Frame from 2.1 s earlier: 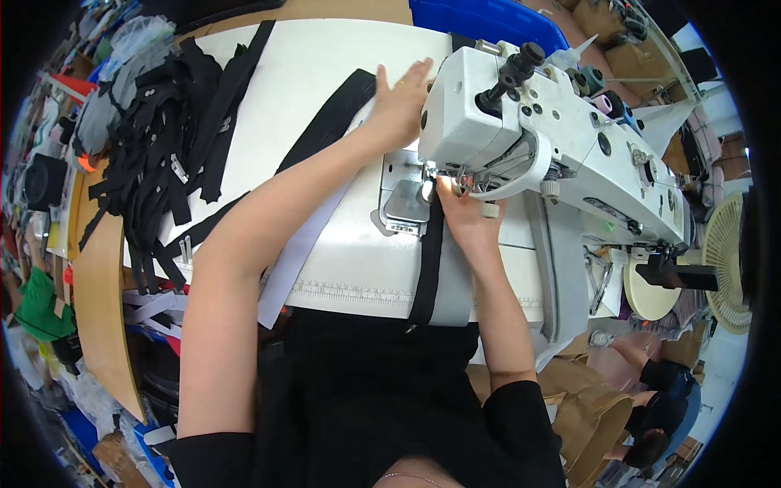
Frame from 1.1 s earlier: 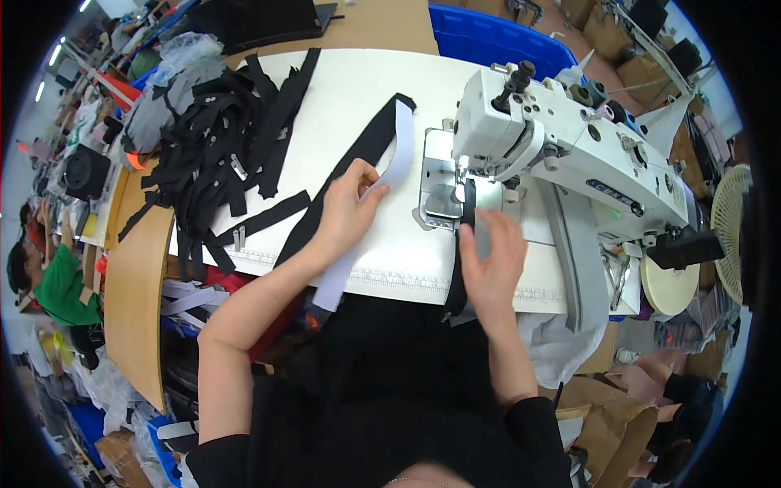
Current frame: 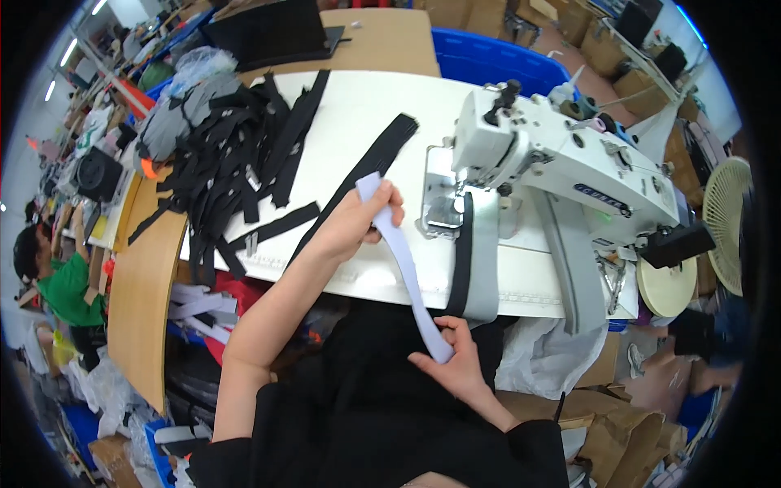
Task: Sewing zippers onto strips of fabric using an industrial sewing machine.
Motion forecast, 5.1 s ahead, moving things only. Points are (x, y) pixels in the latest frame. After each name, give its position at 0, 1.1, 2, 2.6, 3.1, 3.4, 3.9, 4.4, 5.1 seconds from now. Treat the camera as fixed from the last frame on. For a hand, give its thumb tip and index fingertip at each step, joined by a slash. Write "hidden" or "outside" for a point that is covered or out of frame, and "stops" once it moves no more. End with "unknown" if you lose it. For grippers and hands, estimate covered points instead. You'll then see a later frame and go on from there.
black fabric strip with white backing: (406, 266) (438, 278) (439, 295) (444, 269) (443, 283) (447, 287) (443, 287) (439, 287) (430, 283)
left hand: (390, 183)/(402, 206) (450, 267)/(446, 269) (455, 263)/(458, 257) (437, 219)/(439, 210) (436, 235)/(448, 220) (438, 241)/(448, 223) (436, 229)/(445, 213) (439, 203)/(437, 190) (441, 195)/(435, 191)
right hand: (416, 349)/(433, 329) (450, 282)/(461, 266) (451, 280)/(452, 286) (453, 232)/(458, 234) (453, 232)/(462, 232) (458, 229)/(466, 233) (457, 224)/(468, 230) (455, 223)/(472, 233) (448, 224)/(469, 235)

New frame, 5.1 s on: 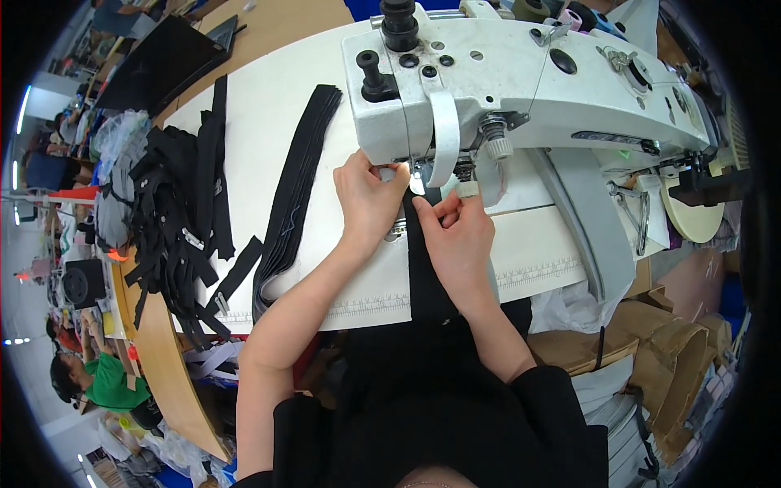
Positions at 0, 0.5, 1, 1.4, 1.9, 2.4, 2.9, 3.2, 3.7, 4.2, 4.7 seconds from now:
black fabric strip with white backing: (422, 271) (425, 270) (423, 270) (427, 265) (384, 283) (407, 300) (425, 270) (430, 284) (427, 308) (417, 307) (415, 313)
black zipper with silver pulls: (445, 299) (445, 299) (445, 299) (448, 277) (452, 284) (448, 275) (452, 278) (458, 305) (466, 350) (462, 346) (460, 342)
gray fabric strip: (492, 278) (492, 278) (492, 278) (492, 278) (492, 278) (492, 278) (479, 289) (484, 330) (502, 410) (500, 402) (496, 389)
left hand: (400, 168)/(392, 165) (399, 166)/(387, 165) (403, 173)/(391, 163) (428, 264)/(408, 267) (370, 255)/(389, 262) (416, 332)/(424, 317) (442, 310)/(446, 311) (457, 338)/(458, 336) (466, 366)/(464, 361) (453, 353)/(455, 352) (450, 338)/(445, 334)
right hand: (419, 204)/(449, 210) (422, 195)/(452, 203) (425, 192)/(450, 198) (441, 314)/(454, 313) (455, 333)/(474, 348) (453, 321)/(476, 336) (451, 328)/(467, 329) (462, 368)/(475, 364) (467, 404)/(486, 392) (469, 402)/(466, 399) (464, 405)/(461, 400)

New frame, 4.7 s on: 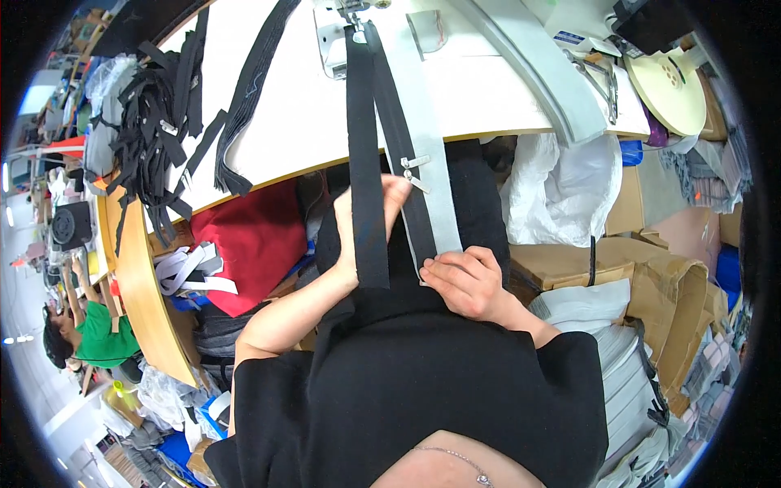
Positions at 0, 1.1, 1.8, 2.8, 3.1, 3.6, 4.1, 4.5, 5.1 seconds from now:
black fabric strip with white backing: (365, 159) (349, 144) (372, 134) (368, 113) (367, 103) (371, 87) (371, 77) (368, 72) (366, 57)
black zipper with silver pulls: (400, 149) (393, 146) (395, 143) (384, 105) (379, 87) (377, 65) (378, 62) (379, 62) (380, 55)
gray fabric strip: (427, 144) (420, 138) (423, 135) (411, 99) (407, 83) (405, 69) (405, 64) (403, 60) (403, 52)
left hand: (406, 186)/(401, 184) (356, 158)/(338, 135) (357, 70)/(360, 63) (352, 65)/(353, 58) (352, 66)/(354, 58) (353, 67)/(355, 58) (355, 68)/(357, 59) stops
right hand: (433, 282)/(428, 272) (423, 284)/(418, 277) (425, 283)/(418, 275) (415, 249)/(411, 235) (408, 224)/(406, 210) (404, 173)/(403, 160) (398, 148)/(399, 137) (391, 120)/(393, 113) (388, 102)/(387, 90)

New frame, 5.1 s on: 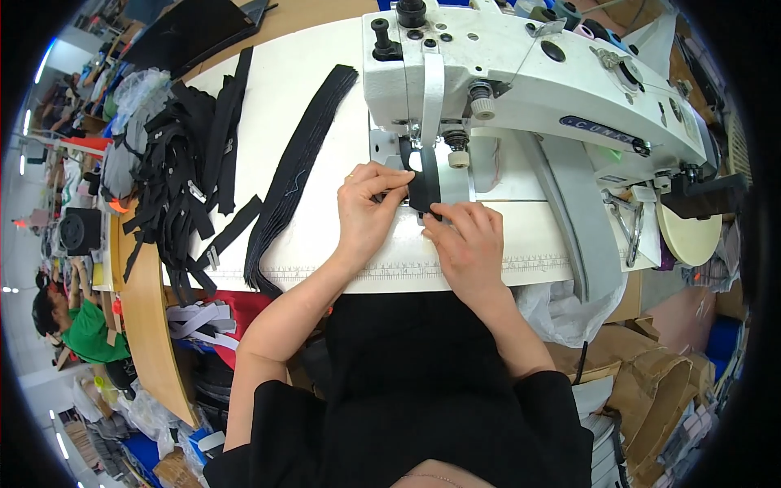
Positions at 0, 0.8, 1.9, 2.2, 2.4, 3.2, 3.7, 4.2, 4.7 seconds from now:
black fabric strip with white backing: (416, 177) (411, 149) hidden hidden hidden (384, 13) stops
black zipper with silver pulls: (432, 181) (423, 159) hidden hidden hidden (395, 6) stops
gray fabric strip: (455, 183) (440, 163) hidden hidden hidden hidden hidden hidden hidden
gray fabric strip: (581, 210) (581, 210) (566, 176) (506, 214) (484, 221) (483, 238) (496, 244) (463, 279) (454, 255)
gray fabric strip: hidden hidden hidden (582, 231) (582, 231) (538, 185) (545, 165) (523, 181) (574, 208)
left hand: (404, 189)/(411, 175) (409, 185)/(408, 181) (408, 185)/(411, 177) (484, 214)/(490, 219) (469, 192)/(475, 197) (468, 206)/(470, 211) (485, 236)/(486, 232) (449, 282)/(465, 241) (454, 277)/(447, 216)
right hand: (429, 233)/(431, 221) (439, 198)/(435, 186) (578, 208)/(587, 213) (496, 265)/(505, 265) (475, 288)/(484, 287) (545, 189)/(555, 170) (549, 121)/(552, 106) (537, 176)/(558, 149) (450, 256)/(454, 242)

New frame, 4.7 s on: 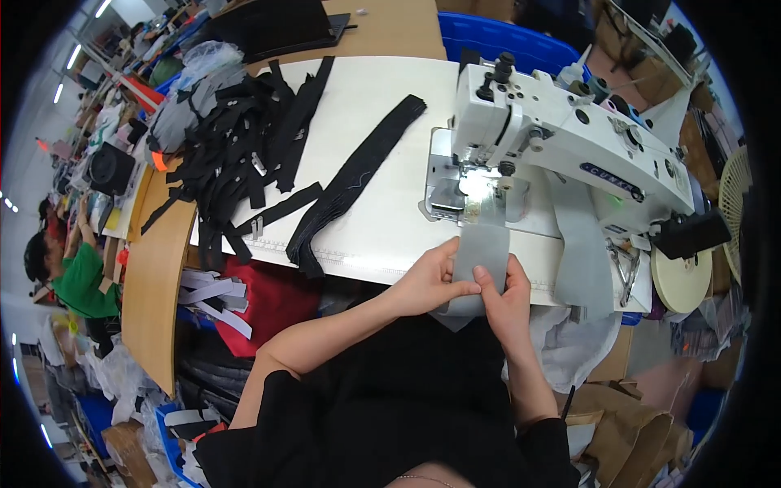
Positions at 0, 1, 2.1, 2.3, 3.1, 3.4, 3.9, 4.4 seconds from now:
gray fabric strip: (481, 268) (446, 277) (424, 293) (433, 300) (443, 359) (485, 302) (494, 275) (496, 245)
black zipper with silver pulls: (271, 215) (292, 226) (423, 242) (441, 245) (404, 348) (415, 332) (462, 295) (465, 272)
left hand: (479, 285)/(480, 236) (369, 213)/(360, 199) (437, 194)/(436, 198) (439, 205)/(454, 203) (374, 316)/(391, 312) (439, 334)/(445, 316) (474, 271)/(476, 258) (474, 233)/(466, 229)
right hand: (480, 266)/(483, 258) (454, 269)/(455, 260) (423, 296)/(425, 290) (439, 295)/(441, 288) (461, 361)/(466, 359) (500, 294)/(504, 295) (497, 265)/(506, 252) (447, 284)/(454, 281)

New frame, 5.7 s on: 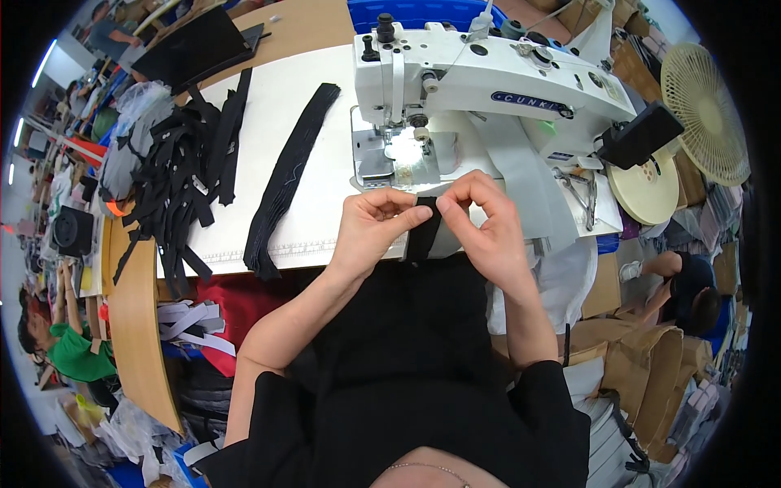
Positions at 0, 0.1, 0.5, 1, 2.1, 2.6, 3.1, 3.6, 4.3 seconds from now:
gray fabric strip: (449, 234) (449, 234) (450, 234) (437, 226) (427, 213) (424, 206) (431, 216) (404, 190) (404, 190)
black zipper with silver pulls: (421, 238) (422, 236) (421, 236) (416, 236) (420, 223) (420, 223) (421, 224) (411, 206) (411, 206)
black fabric strip: (286, 174) (286, 174) (286, 174) (286, 174) (286, 174) (286, 174) (286, 174) (294, 178) (358, 221)
left hand: (422, 214)/(421, 203) (423, 210)/(420, 201) (422, 212)/(421, 202) (417, 212)/(414, 198) (382, 136)/(390, 109) (366, 147)/(366, 127) (284, 156)/(278, 144) (293, 168)/(278, 155) (336, 144)/(340, 142)
right hand: (441, 205)/(450, 208) (444, 201)/(452, 203) (446, 189)/(455, 186) (425, 191)/(434, 192) (410, 161)/(423, 159) (413, 154)/(424, 145) (409, 157)/(419, 151) (418, 155)/(437, 148) (404, 300)/(410, 303)

